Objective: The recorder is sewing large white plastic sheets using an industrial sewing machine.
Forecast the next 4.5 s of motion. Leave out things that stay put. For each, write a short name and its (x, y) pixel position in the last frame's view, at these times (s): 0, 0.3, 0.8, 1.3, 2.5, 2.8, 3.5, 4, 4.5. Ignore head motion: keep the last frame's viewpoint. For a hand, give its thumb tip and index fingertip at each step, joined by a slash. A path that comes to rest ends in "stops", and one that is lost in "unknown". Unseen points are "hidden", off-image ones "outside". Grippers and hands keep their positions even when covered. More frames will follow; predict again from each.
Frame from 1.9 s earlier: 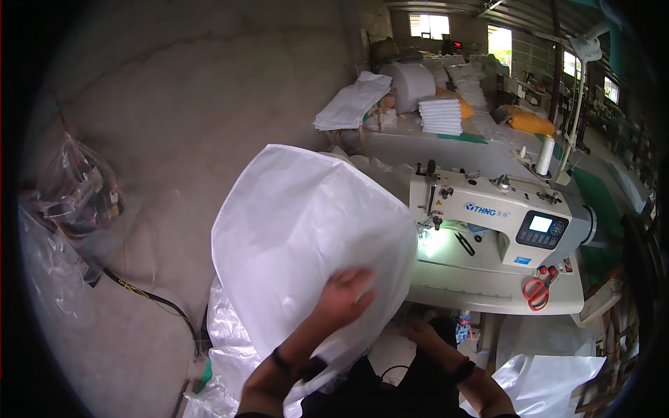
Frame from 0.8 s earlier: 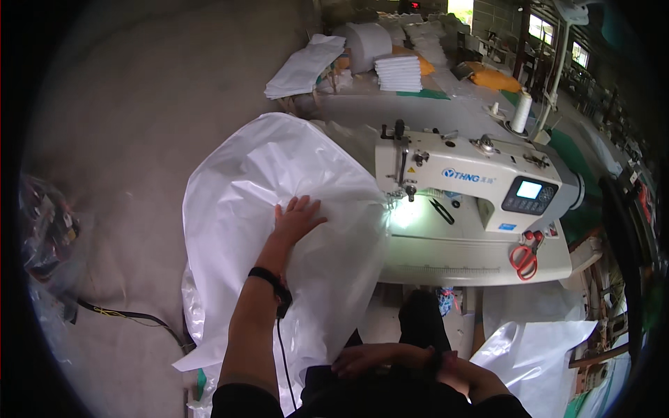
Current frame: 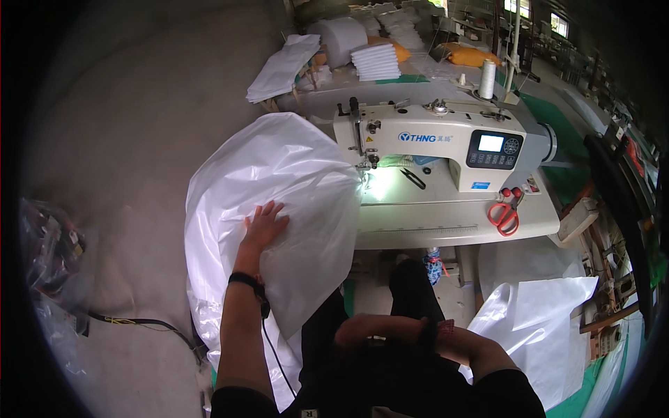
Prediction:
large white plastic sheet: (274, 230) (274, 233) (271, 240) (275, 240) (272, 255) (276, 246) (282, 244) (278, 247) (284, 246)
left hand: (289, 222)/(281, 207) (308, 242)/(302, 225) (273, 270)/(279, 261) (290, 261)/(290, 249) (259, 287)/(267, 275) (344, 324)/(344, 318) (274, 293)/(274, 297) (338, 311)/(338, 302) (336, 293)/(326, 292)
right hand: (342, 343)/(333, 346) (343, 284)/(337, 284) (330, 324)/(325, 320) (342, 314)/(337, 310) (348, 286)/(344, 288) (352, 286)/(351, 290) (346, 263)/(350, 264) (352, 298)/(352, 298) (329, 324)/(324, 319)

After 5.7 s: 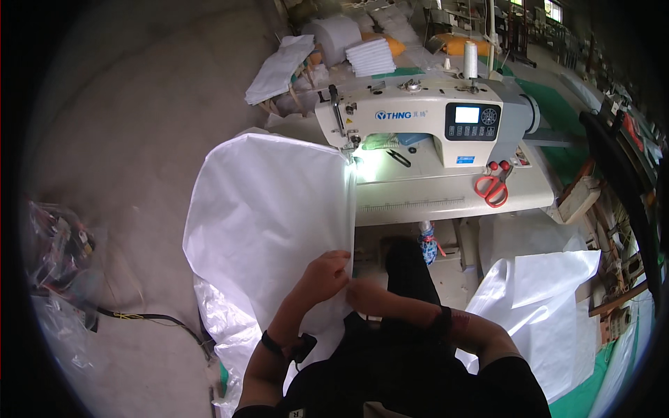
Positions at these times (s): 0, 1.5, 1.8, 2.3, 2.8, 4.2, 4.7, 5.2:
large white plastic sheet: (270, 230) (270, 224) (267, 224) (269, 226) (266, 224) (264, 212) (251, 219) (263, 214)
left hand: (344, 270)/(344, 265) (349, 278)/(342, 280) (350, 279)/(343, 281) (350, 262)/(345, 262) (348, 248)/(345, 246) (295, 181)/(287, 174) (291, 219)/(285, 205) (262, 173)/(265, 176)
right hand: (348, 297)/(352, 297) (354, 174)/(363, 172) (356, 179)/(359, 178) (358, 204)/(363, 198) (352, 222)/(355, 209) (331, 253)/(326, 256) (299, 265)/(293, 260) (344, 304)/(343, 307)

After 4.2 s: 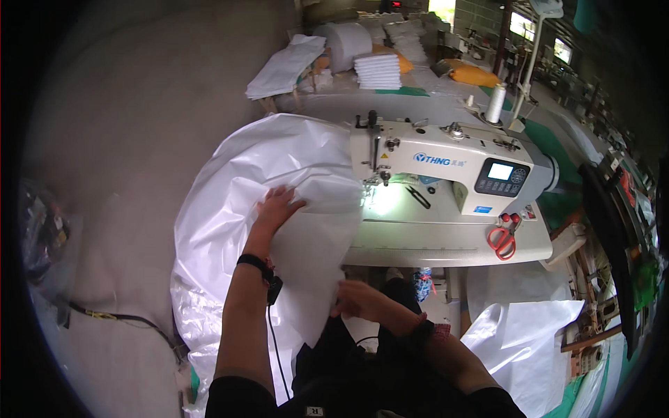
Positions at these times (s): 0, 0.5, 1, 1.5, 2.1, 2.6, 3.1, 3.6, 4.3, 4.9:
large white plastic sheet: (267, 235) (251, 240) (266, 238) (260, 254) (243, 263) (267, 234) (257, 239) (268, 243) (270, 229) (263, 235)
left hand: (304, 204)/(294, 192) (295, 245)/(289, 229) (270, 191)/(272, 194) (237, 264)/(225, 278) (307, 209)/(310, 190) (183, 248)/(177, 248) (290, 228)/(290, 225) (277, 231)/(274, 226) (300, 254)/(298, 253) (230, 236)/(230, 238)
right hand: (339, 290)/(332, 291) (302, 298)/(294, 290) (346, 341)/(343, 341) (336, 225)/(337, 215) (319, 123)/(320, 120) (337, 131)/(339, 121) (346, 132)/(349, 128) (343, 215)/(370, 224) (320, 345)/(285, 318) (329, 333)/(323, 326)

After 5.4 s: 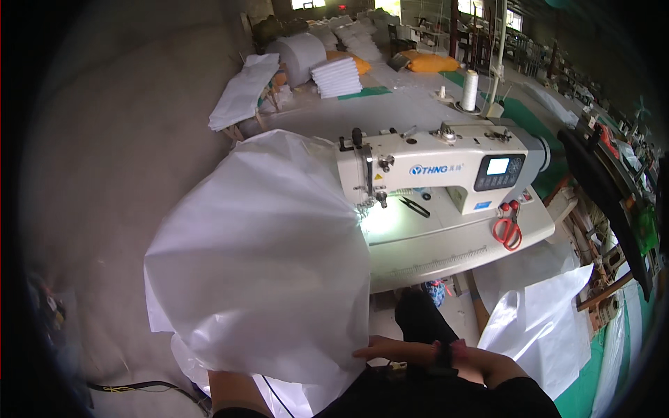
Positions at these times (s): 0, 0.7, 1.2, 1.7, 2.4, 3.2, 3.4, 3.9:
large white plastic sheet: (261, 256) (274, 281) (279, 275) (285, 274) (281, 296) (288, 303) stops
left hand: (247, 331)/(246, 329) outside (269, 254)/(258, 241) (268, 250)/(263, 237) (347, 342)/(342, 342) (383, 364)/(377, 363) (343, 335)/(330, 327) (321, 352)/(320, 344)
right hand: (361, 357)/(354, 352) (332, 367)/(324, 367) (447, 358)/(432, 358) (499, 292)/(494, 286) (376, 352)/(368, 340) (382, 316)/(377, 315) (387, 323)/(379, 325) (384, 350)/(377, 351)

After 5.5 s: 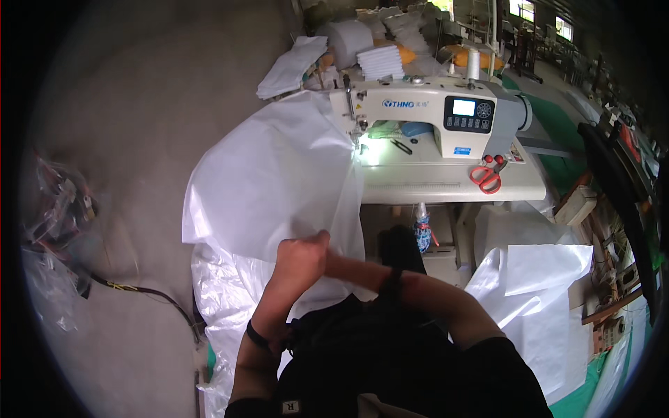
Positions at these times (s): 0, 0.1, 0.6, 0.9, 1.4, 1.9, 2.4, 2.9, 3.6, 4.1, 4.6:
large white plastic sheet: (274, 204) (276, 201) (271, 206) (268, 208) (268, 197) (270, 190) (272, 193) (272, 185) (275, 182) (277, 183) (279, 175)
left hand: (318, 249)/(319, 247) (330, 262)/(330, 260) (343, 269)/(339, 270) (327, 264)/(326, 265) (319, 268)/(313, 270) (319, 272)/(315, 276) (346, 284)/(338, 285) (343, 254)/(339, 258) (347, 237)/(350, 231) (279, 190)/(272, 178) (283, 167)/(278, 157)
right hand: (306, 259)/(302, 251) (294, 297)/(286, 294) (341, 286)/(345, 287) (328, 310)/(331, 308) (340, 294)/(334, 294) (288, 263)/(284, 257) (359, 165)/(364, 164) (359, 201)/(363, 185) (354, 207)/(364, 186) (355, 201)/(361, 184) (357, 177)/(362, 166)

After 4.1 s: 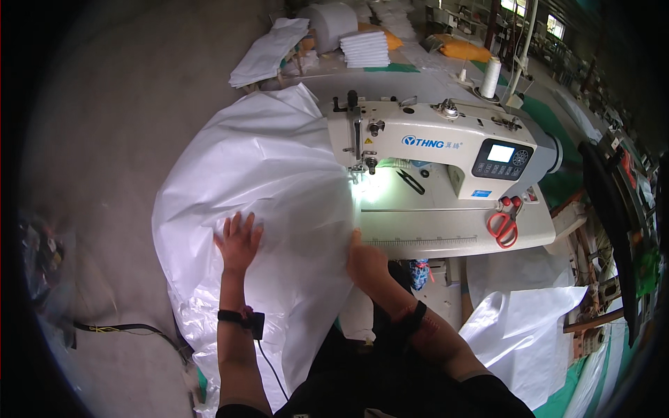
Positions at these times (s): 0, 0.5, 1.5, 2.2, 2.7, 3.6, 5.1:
large white plastic sheet: (256, 228) (257, 213) (263, 215) (241, 242) (244, 241) (260, 233) (257, 249)
left hand: (259, 231)/(249, 216) (261, 197)/(254, 182) (238, 192)/(234, 190) (244, 234)/(236, 230) (184, 213)/(183, 212) (243, 216)/(233, 207) (347, 278)/(348, 278)
right hand: (355, 254)/(361, 229) (355, 219)/(359, 202) (339, 318)/(335, 319) (315, 213)/(307, 222) (309, 312)/(295, 314) (356, 340)/(356, 331) (365, 263)/(362, 258)

